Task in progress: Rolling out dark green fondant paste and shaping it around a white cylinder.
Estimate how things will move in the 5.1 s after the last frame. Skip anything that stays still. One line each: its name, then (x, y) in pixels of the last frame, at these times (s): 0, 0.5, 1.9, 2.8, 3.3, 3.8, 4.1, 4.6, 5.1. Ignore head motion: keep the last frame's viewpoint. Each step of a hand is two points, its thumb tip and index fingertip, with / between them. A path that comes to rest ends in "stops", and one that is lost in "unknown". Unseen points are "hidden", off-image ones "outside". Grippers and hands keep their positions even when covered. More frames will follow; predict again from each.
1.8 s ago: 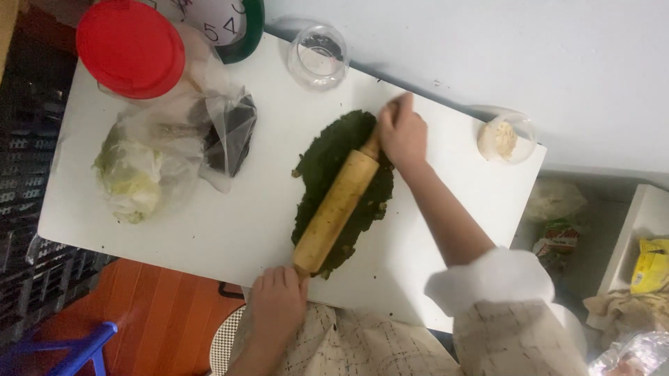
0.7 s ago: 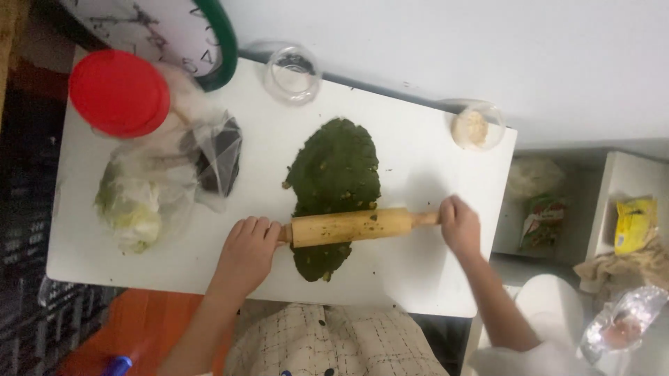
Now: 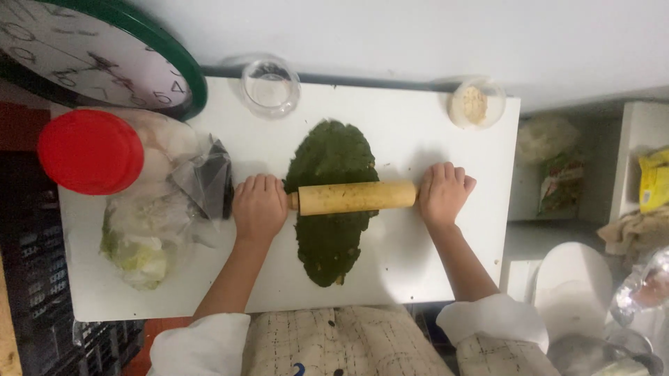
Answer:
wooden rolling pin: (356, 197) (352, 198) (341, 119) (345, 172) (331, 166) (329, 158) (329, 176) (334, 191) (334, 197)
left hand: (279, 185)/(273, 191) (269, 178)/(264, 183) (250, 111)/(247, 117) (254, 163)/(252, 171) (241, 162)/(238, 172) (238, 152)/(235, 163) (240, 169)/(238, 180) (244, 176)/(242, 185) (247, 187)/(243, 197)
right hand: (430, 176)/(431, 179) (424, 166)/(426, 166) (418, 75)/(419, 78) (419, 142)/(421, 141) (402, 125)/(406, 137) (402, 122)/(405, 135) (403, 137)/(406, 148) (407, 155)/(409, 165) (404, 167)/(405, 176)

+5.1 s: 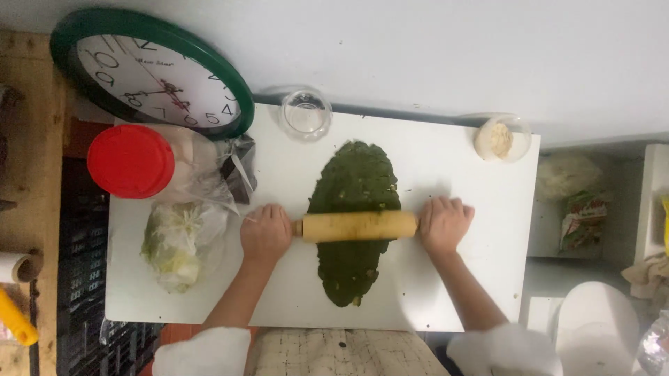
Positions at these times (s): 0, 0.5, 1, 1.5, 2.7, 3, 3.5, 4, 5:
wooden rolling pin: (360, 226) (360, 225) (360, 257) (356, 254) (351, 278) (351, 287) (352, 291) stops
left hand: (281, 209)/(276, 218) (284, 207)/(279, 217) (283, 236)/(279, 245) (281, 235)/(277, 238) (278, 262)/(272, 268) (278, 263)/(273, 268) (278, 265)/(273, 267) (275, 272)/(271, 279) (275, 269)/(271, 278)
right hand: (429, 202)/(429, 211) (431, 203)/(431, 212) (432, 236)/(432, 247) (430, 239)/(429, 249) (422, 273)/(423, 283) (425, 277)/(424, 286) (427, 279)/(425, 289) (424, 285)/(424, 296) (421, 278)/(423, 290)

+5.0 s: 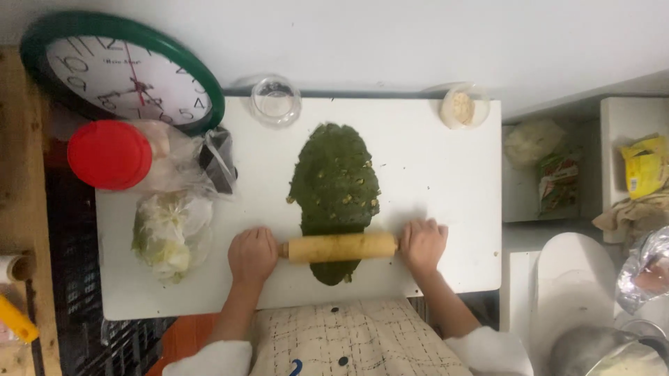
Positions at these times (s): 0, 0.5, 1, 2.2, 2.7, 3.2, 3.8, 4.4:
wooden rolling pin: (342, 248) (345, 258) (342, 283) (318, 304) (319, 304) (323, 303) (348, 268) (348, 272)
left hand: (267, 233)/(265, 243) (272, 244)/(269, 251) (268, 270)/(263, 277) (240, 299)/(237, 309) (241, 298)/(238, 309) (245, 291)/(242, 304) (271, 254)/(269, 276) (274, 251)/(271, 266)
right hand: (407, 224)/(410, 235) (409, 247)/(410, 256) (405, 259)/(409, 268) (357, 268)/(357, 272) (349, 269)/(355, 272) (357, 274)/(368, 277) (405, 243)/(407, 251) (403, 238)/(404, 246)

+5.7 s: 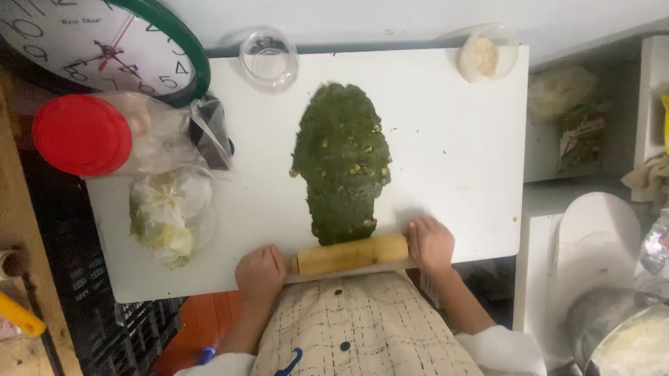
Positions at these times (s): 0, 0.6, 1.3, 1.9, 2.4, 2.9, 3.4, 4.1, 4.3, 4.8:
wooden rolling pin: (352, 255) (349, 238) (345, 206) (347, 204) (342, 167) (343, 163) (344, 152) (345, 153) (347, 160) (346, 144)
left hand: (274, 247)/(273, 260) (270, 228)/(269, 240) (264, 191)/(263, 200) (266, 184)/(264, 192) (261, 157)/(260, 166) (262, 146)/(259, 157) (261, 141)/(260, 154) (262, 139)/(261, 152) (262, 144)/(263, 154) (258, 137)/(259, 148)
right hand: (412, 223)/(415, 234) (410, 208)/(411, 222) (407, 173)/(407, 187) (410, 165)/(410, 174) (407, 139)/(410, 153) (407, 128)/(409, 140) (410, 120)/(411, 134) (408, 117)/(411, 128) (412, 127)/(414, 139) (409, 104)/(413, 118)

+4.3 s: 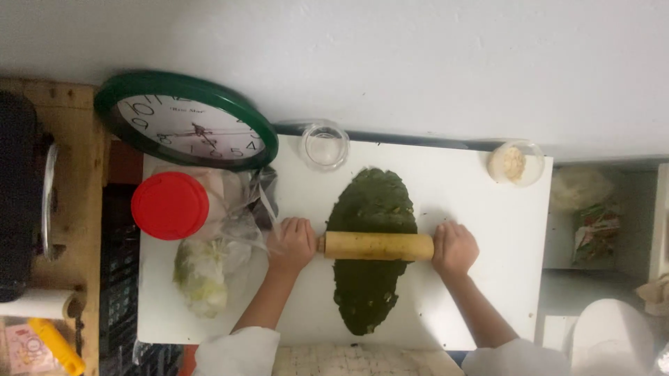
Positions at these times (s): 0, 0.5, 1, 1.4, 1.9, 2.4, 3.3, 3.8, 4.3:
wooden rolling pin: (378, 247) (387, 225) (397, 207) (395, 228) (388, 213) (385, 208) (383, 218) (384, 254) (378, 268)
white paper roll: (33, 303) (33, 303) (33, 303) (33, 303) (33, 303) (33, 303) (33, 303) (33, 303) (9, 268)
left hand: (305, 222)/(303, 229) (302, 215)/(301, 224) (302, 206)/(297, 211) (301, 216)/(297, 220) (301, 196)/(297, 203) (298, 196)/(297, 201) (297, 204)/(296, 215) (291, 272)/(284, 287) (74, 375)/(61, 346)
right hand: (441, 225)/(441, 234) (441, 204)/(442, 215) (443, 190)/(445, 204) (442, 210)/(443, 221) (440, 191)/(441, 204) (441, 183)/(442, 196) (438, 191)/(441, 202) (430, 250)/(435, 265) (415, 295)/(417, 299)

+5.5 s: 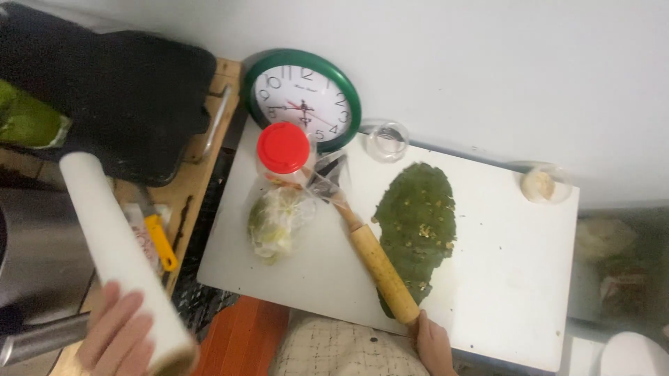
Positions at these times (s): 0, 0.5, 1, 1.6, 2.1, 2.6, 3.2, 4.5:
wooden rolling pin: (385, 274) (369, 248) (336, 235) (342, 232) stops
white paper roll: (121, 261) (201, 285) (281, 308) (435, 271) (510, 145) (517, 134) (490, 205) (387, 329)
right hand: (425, 311)/(418, 331) (390, 299)/(376, 320) (321, 311)/(332, 296) (399, 272)/(400, 259) (482, 128)/(493, 132) (478, 122)/(490, 121) (518, 179)/(508, 167) (356, 338)/(370, 307)

